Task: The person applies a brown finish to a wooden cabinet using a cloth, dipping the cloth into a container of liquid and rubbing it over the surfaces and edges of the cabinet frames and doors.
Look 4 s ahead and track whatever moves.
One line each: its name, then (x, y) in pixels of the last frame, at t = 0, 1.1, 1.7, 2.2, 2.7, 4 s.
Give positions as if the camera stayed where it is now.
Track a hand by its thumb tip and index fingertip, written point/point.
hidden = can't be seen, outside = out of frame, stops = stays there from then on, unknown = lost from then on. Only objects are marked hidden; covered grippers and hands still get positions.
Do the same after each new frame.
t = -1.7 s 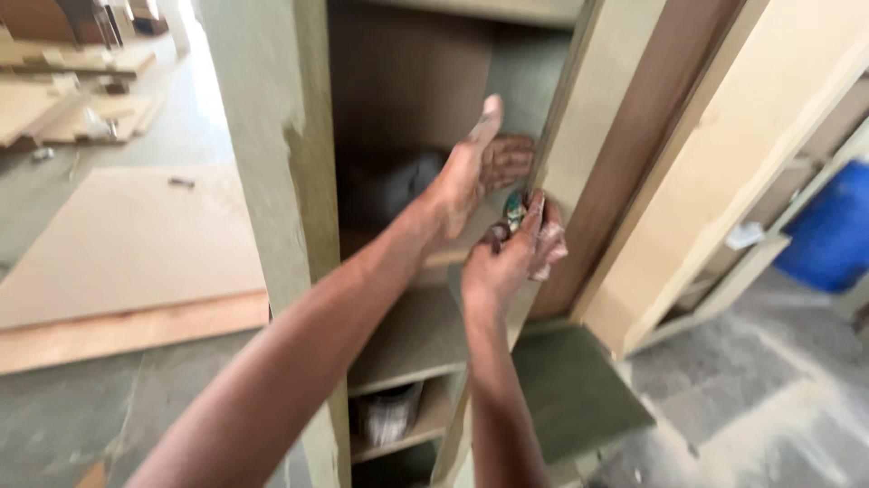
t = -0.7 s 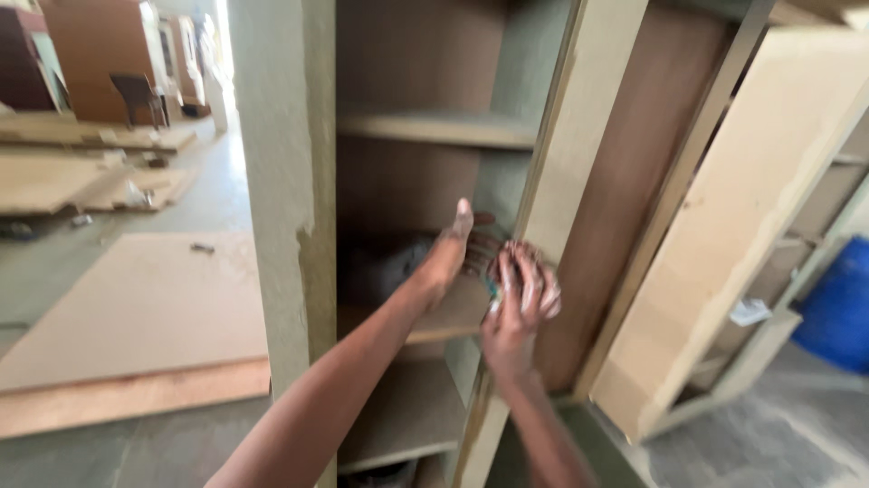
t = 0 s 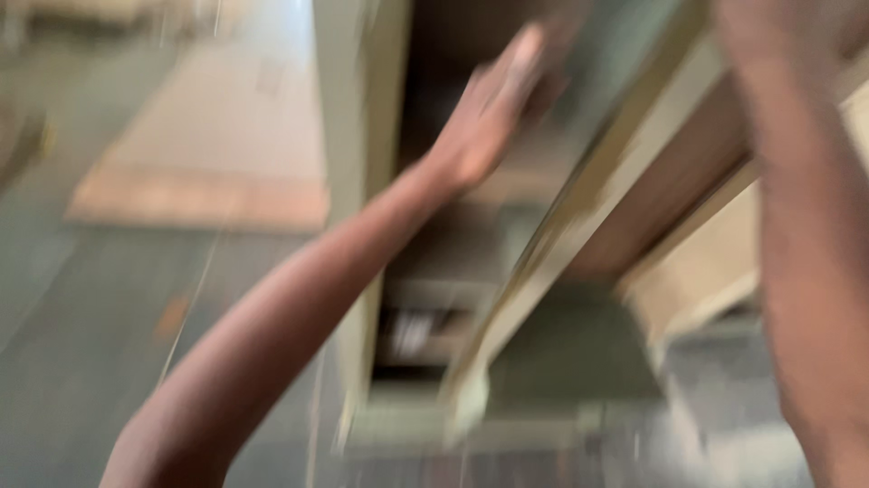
stained multicolored cloth wad: hidden outside outside (611, 409) (438, 339) (415, 310)
tall wooden cabinet door frame: (468, 176) (468, 176) (468, 176) (529, 283) (286, 436) (303, 483)
left hand: (514, 68)/(533, 52) outside (493, 368)/(463, 320) (631, 330)/(548, 290) outside/(381, 414) (418, 434)/(397, 443)
right hand: (690, 7)/outside outside outside (622, 407)/(595, 390) (447, 351)/(437, 325) (423, 311)/(419, 297)

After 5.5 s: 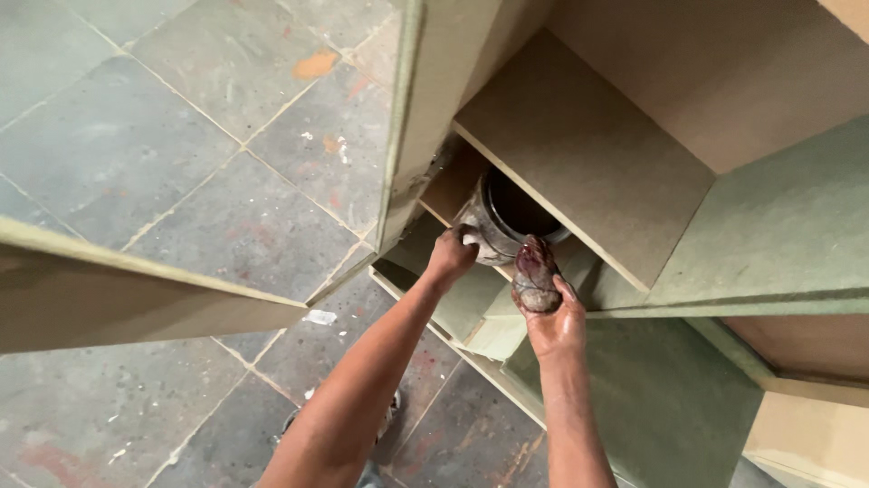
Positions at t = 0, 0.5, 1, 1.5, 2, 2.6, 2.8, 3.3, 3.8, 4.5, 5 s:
stained multicolored cloth wad: (535, 275) (559, 306) hidden hidden hidden hidden hidden hidden hidden (293, 379) (348, 338)
tall wooden cabinet door frame: (149, 291) (149, 291) hidden hidden hidden hidden hidden hidden hidden (267, 242) (327, 262)
paint-smeared can of finish: (502, 220) (634, 188) stops
left hand: (471, 244)/(473, 235) (366, 349)/(379, 326) unknown
right hand: (559, 279)/(548, 263) (599, 339)/(585, 287) unknown

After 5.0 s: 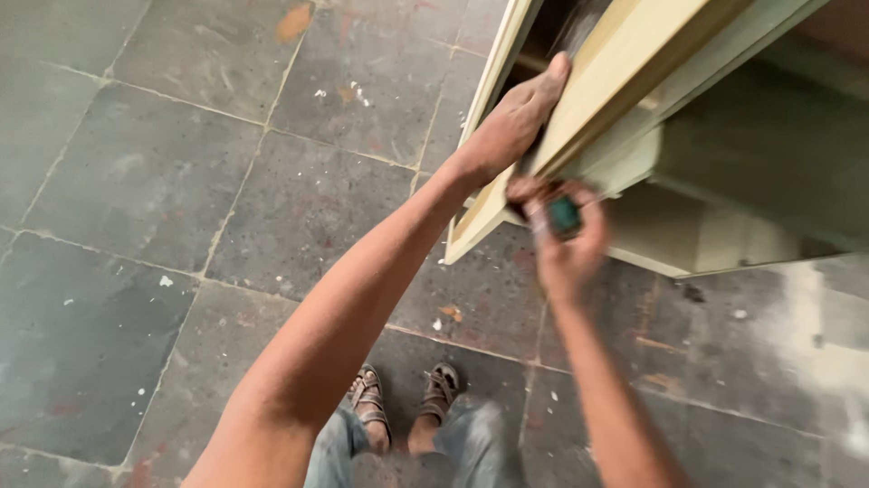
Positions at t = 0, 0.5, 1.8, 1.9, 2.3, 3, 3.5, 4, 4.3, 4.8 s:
stained multicolored cloth wad: (546, 206) (703, 121) (612, 149) (544, 211) (545, 248) (516, 233) (532, 212) (466, 279) (489, 253) (489, 285)
tall wooden cabinet door frame: (543, 102) (554, 140) (525, 150) (522, 151) (508, 179) (504, 180) (490, 193) (482, 197) (482, 201) (488, 201)
left hand: (561, 63)/(591, 85) (580, 90)/(585, 64) (515, 158)/(522, 125) (513, 158)/(525, 125) (510, 164)/(531, 134) (503, 161)/(516, 130) (497, 170)/(518, 136) (499, 159)/(518, 133) (500, 158)/(514, 156) (517, 157)/(523, 159)
right hand: (548, 193)/(569, 176) (613, 152)/(604, 141) (573, 171)/(562, 167) (526, 215)/(514, 204) (546, 273)/(575, 236) (502, 244)/(529, 226) (528, 217)/(558, 195) (459, 276)/(472, 270) (483, 257)/(502, 251) (482, 284)/(497, 280)

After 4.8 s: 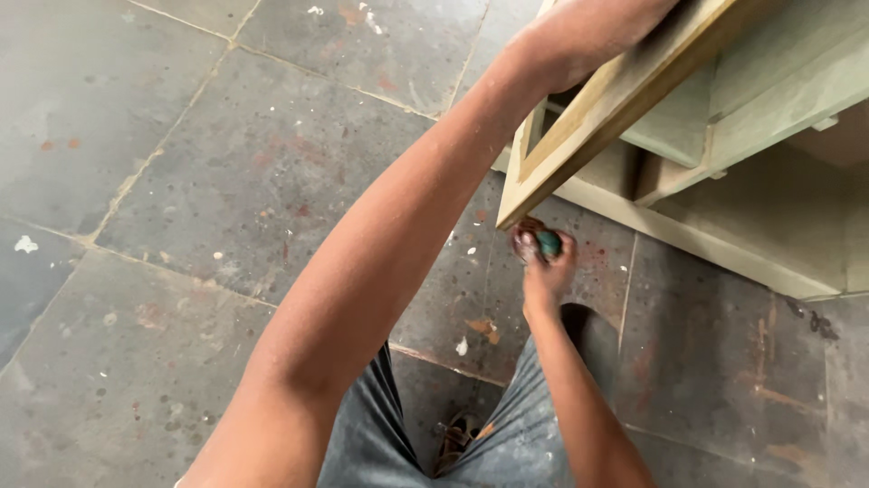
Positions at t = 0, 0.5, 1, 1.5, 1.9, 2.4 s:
stained multicolored cloth wad: (536, 243) (542, 228) (785, 93) hidden hidden hidden
tall wooden cabinet door frame: (591, 88) (630, 71) outside hidden hidden hidden
left hand: outside/(669, 18) outside outside outside outside unknown
right hand: (529, 239)/(549, 238) (553, 248)/(527, 217) (786, 129)/(756, 63) unknown

